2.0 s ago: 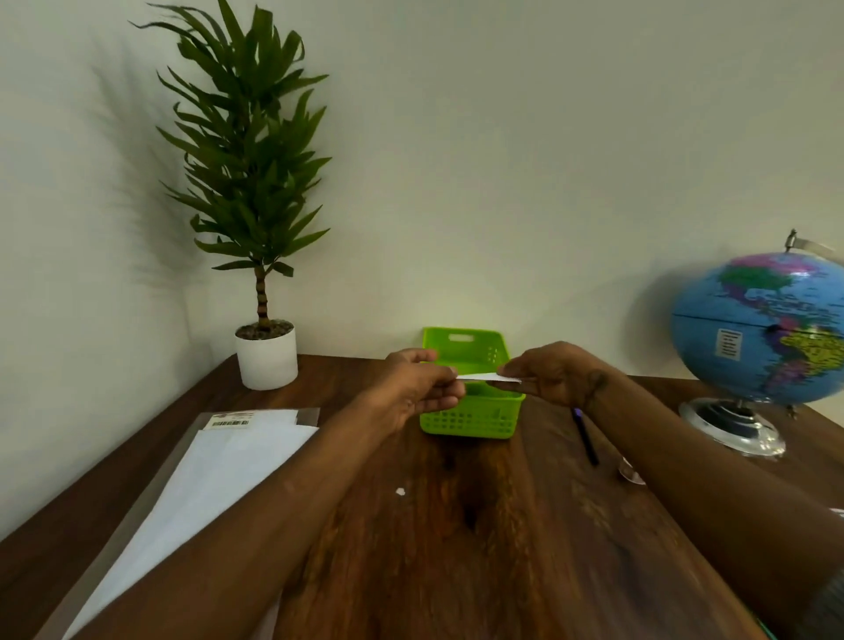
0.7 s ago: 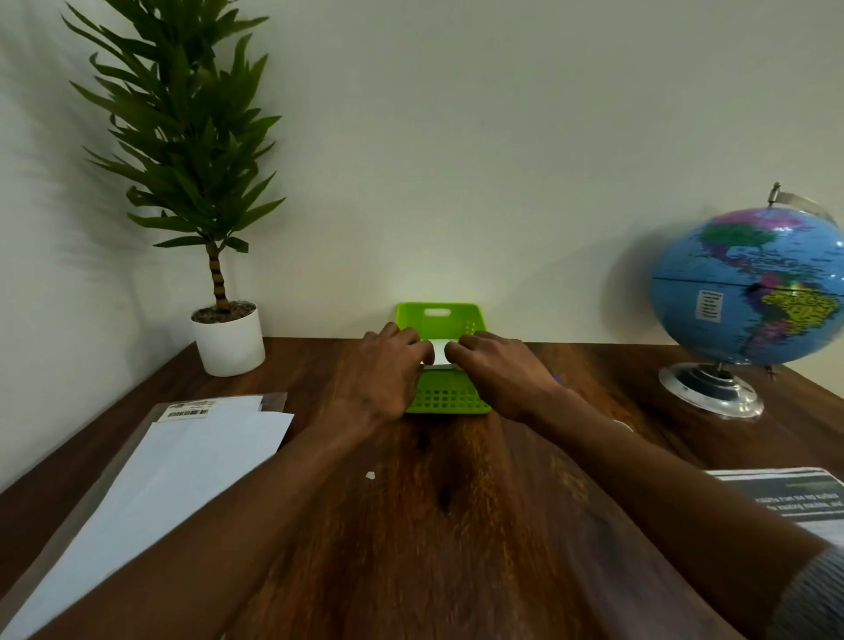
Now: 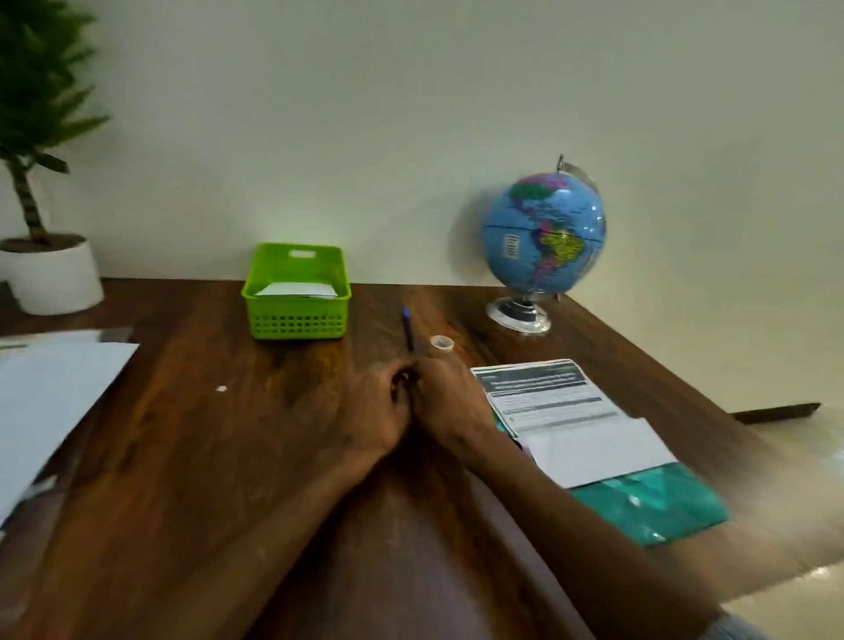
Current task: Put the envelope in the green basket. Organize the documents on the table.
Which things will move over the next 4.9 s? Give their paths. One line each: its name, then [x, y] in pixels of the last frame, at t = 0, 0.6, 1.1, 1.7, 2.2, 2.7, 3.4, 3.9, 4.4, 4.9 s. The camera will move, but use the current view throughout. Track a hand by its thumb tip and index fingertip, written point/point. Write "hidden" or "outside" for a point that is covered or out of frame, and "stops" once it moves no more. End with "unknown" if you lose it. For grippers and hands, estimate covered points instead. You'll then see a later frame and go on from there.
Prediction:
printed paper sheet: [570, 422] [551, 417] [557, 417] [554, 412] [525, 409] [409, 424] [334, 425] [330, 428] [353, 443] [338, 435]
left hand: [404, 383]/[413, 364] [591, 472]/[532, 419] [556, 478]/[560, 468] [561, 450]/[545, 443] [470, 375]/[500, 402] [362, 410]/[368, 390] [239, 383]/[257, 375] [237, 381]/[257, 378] [250, 369]/[274, 366] [247, 378]/[262, 362]
right hand: [409, 379]/[410, 384] [621, 418]/[639, 437] [644, 398]/[648, 432] [636, 440]/[647, 436] [601, 454]/[592, 440] [475, 386]/[469, 379] [382, 331]/[357, 354] [354, 414]/[339, 353] [367, 360]/[363, 351] [376, 362]/[359, 354]

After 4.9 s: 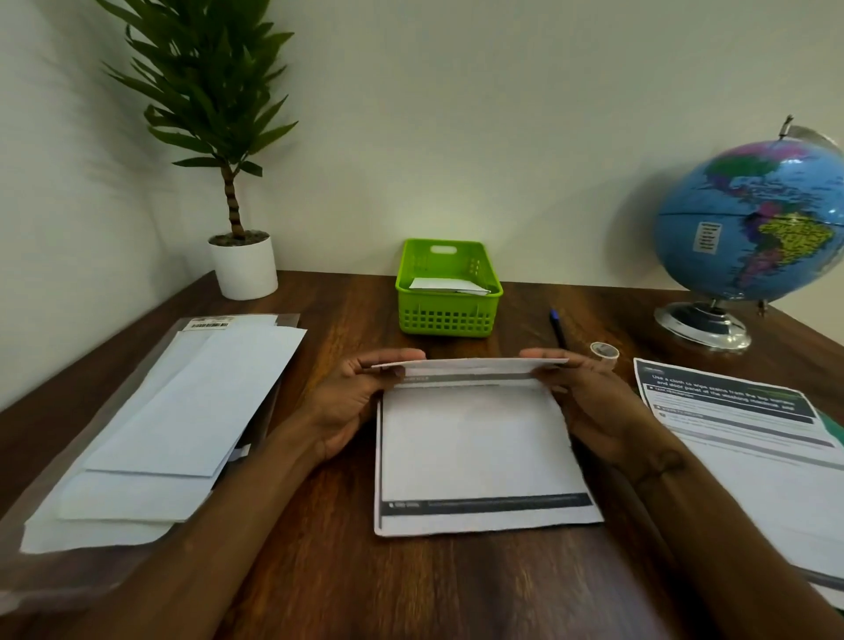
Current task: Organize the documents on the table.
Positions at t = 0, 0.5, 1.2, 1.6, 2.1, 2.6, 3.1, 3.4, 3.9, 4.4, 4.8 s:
printed paper sheet: [481, 442] [457, 435] [458, 370] [451, 382] [484, 375] [591, 496] [572, 510] stops
white envelope with yellow strip: [200, 400] [200, 400] [200, 400] [200, 400] [200, 400] [200, 400] [200, 400] [200, 400] [214, 393] [232, 370] [320, 320]
left hand: [408, 373]/[423, 357] [396, 363]/[407, 334] [401, 385]/[404, 364] [394, 374]/[412, 357] [426, 399]/[418, 359] [571, 586]/[572, 538] [326, 431]/[331, 416] [158, 398]/[134, 391] [167, 375]/[147, 364] [155, 406]/[162, 373] [296, 371]/[288, 360]
right hand: [539, 369]/[522, 358] [517, 385]/[508, 370] [531, 377]/[521, 357] [527, 381]/[518, 362] [552, 363]/[556, 338] [601, 401]/[573, 386] [392, 404]/[392, 400] [248, 387]/[270, 413] [255, 393]/[274, 390] [293, 376]/[287, 381] [367, 340]/[370, 340]

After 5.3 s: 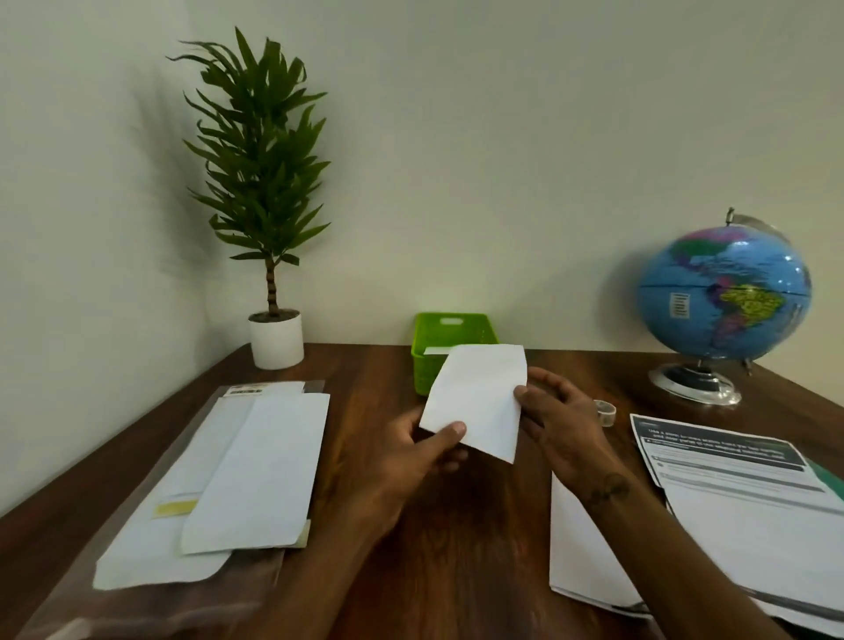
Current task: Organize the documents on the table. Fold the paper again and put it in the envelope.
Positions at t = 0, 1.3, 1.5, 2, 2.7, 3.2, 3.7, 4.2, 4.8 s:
printed paper sheet: [583, 548] [583, 548] [583, 548] [583, 548] [585, 552] [616, 608] [578, 607] [571, 582] [663, 554]
white envelope with yellow strip: [477, 399] [498, 377] [491, 392] [494, 415] [495, 419] [504, 433] [516, 407] [518, 405] [506, 401]
left hand: [465, 424]/[450, 411] [454, 424]/[461, 402] [448, 412]/[412, 376] [478, 458]/[465, 409] [481, 458]/[474, 441] [492, 468]/[485, 443] [512, 436]/[501, 427] [512, 431]/[499, 421] [516, 431]/[505, 415]
right hand: [517, 390]/[526, 374] [505, 403]/[503, 391] [502, 412]/[499, 402] [520, 428]/[512, 416] [577, 572]/[606, 549] outside [690, 588]/[699, 580] [573, 636]/[622, 572] outside/[731, 618]

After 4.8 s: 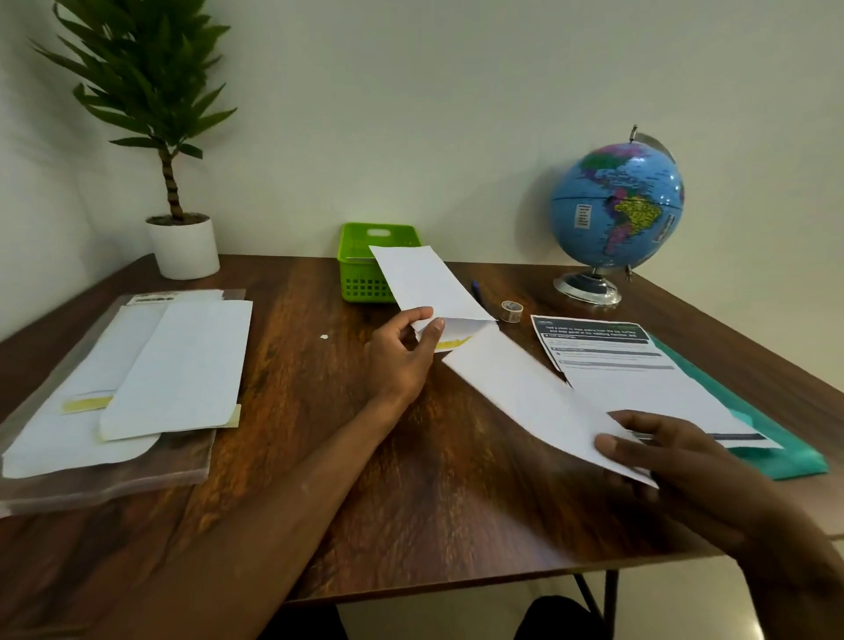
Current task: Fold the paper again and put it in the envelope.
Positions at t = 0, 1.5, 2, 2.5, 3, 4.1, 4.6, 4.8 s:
printed paper sheet: [543, 400] [490, 342] [492, 342] [492, 329] [502, 319] hidden hidden hidden
white envelope with yellow strip: [427, 293] [430, 289] [429, 289] [432, 296] [428, 298] [357, 313] [351, 300] [383, 295]
left hand: [435, 319]/[426, 307] [449, 320]/[440, 299] [454, 323]/[443, 299] [468, 334]/[456, 304] [477, 332]/[469, 311] [351, 276]/[347, 270] [363, 291]/[368, 287] [444, 344]/[427, 322]
right hand: [607, 452]/[584, 436] [520, 358]/[520, 353] [512, 374]/[510, 368] [490, 340]/[502, 342] [493, 330]/[501, 328] [442, 353]/[426, 349] [450, 324]/[447, 326] [441, 338]/[446, 334]

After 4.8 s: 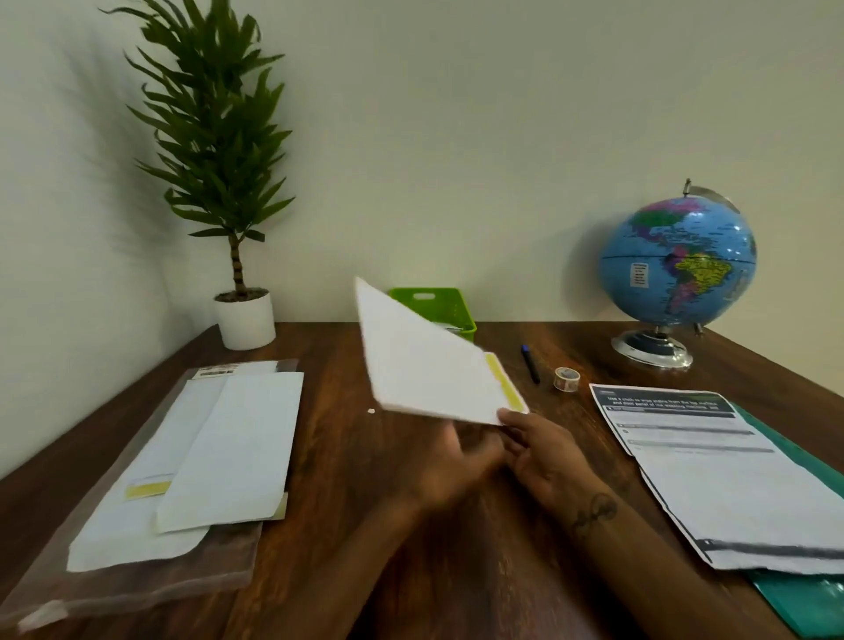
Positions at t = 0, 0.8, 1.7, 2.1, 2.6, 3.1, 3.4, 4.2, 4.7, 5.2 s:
white envelope with yellow strip: [429, 366] [505, 518] [476, 509] [458, 392] [463, 421] [484, 478] stops
small patterned tape roll: [566, 380] [566, 380] [566, 380] [566, 380] [566, 380] [566, 380] [566, 380] [476, 373] [475, 391] [469, 394]
left hand: [494, 429]/[475, 400] [439, 391]/[447, 393] [438, 385]/[435, 372] [387, 323]/[420, 389] [430, 438]/[416, 424] [497, 467]/[488, 433] [529, 394]/[536, 376] [487, 386]/[470, 364] [481, 403]/[468, 379] [477, 411]/[466, 389]
right hand: [491, 416]/[495, 409] [478, 390]/[474, 395] [489, 395]/[488, 388] [498, 286]/[501, 277] [509, 456]/[501, 440] [574, 533]/[544, 552] [563, 401]/[560, 380] [481, 392]/[479, 376] [476, 390]/[489, 375] [482, 394]/[483, 387]

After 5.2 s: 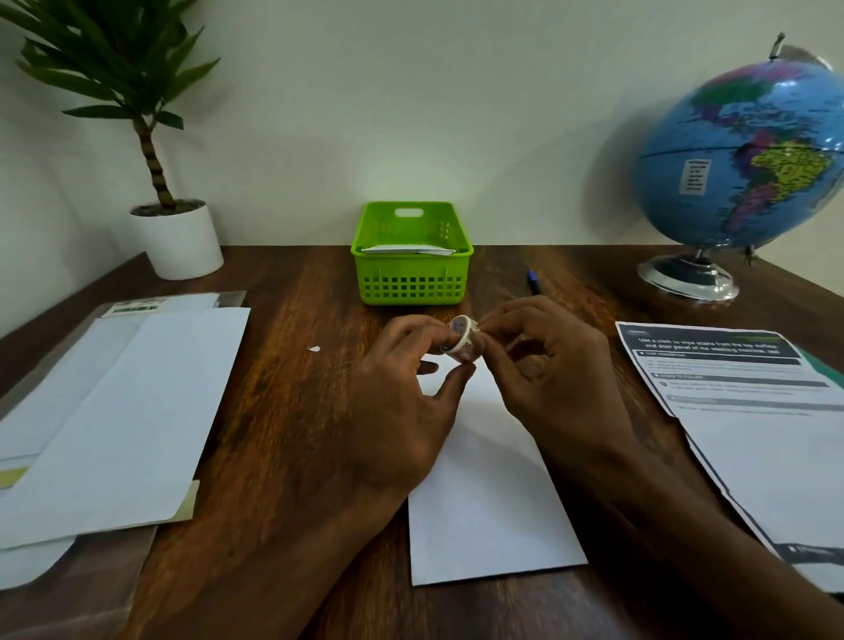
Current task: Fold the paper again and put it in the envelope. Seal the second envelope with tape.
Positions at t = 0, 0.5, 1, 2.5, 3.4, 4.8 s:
small patterned tape roll: [463, 338] [463, 341] [465, 344] [444, 330] [511, 308] hidden
left hand: [472, 364]/[458, 334] [468, 366]/[454, 330] [465, 369]/[454, 329] [457, 350]/[448, 316] [490, 329]/[508, 318] [494, 334]/[495, 327]
right hand: [480, 341]/[482, 330] [492, 331]/[490, 327] [500, 332]/[497, 331] [482, 349]/[486, 335] [571, 300]/[573, 289] [502, 339]/[525, 323]

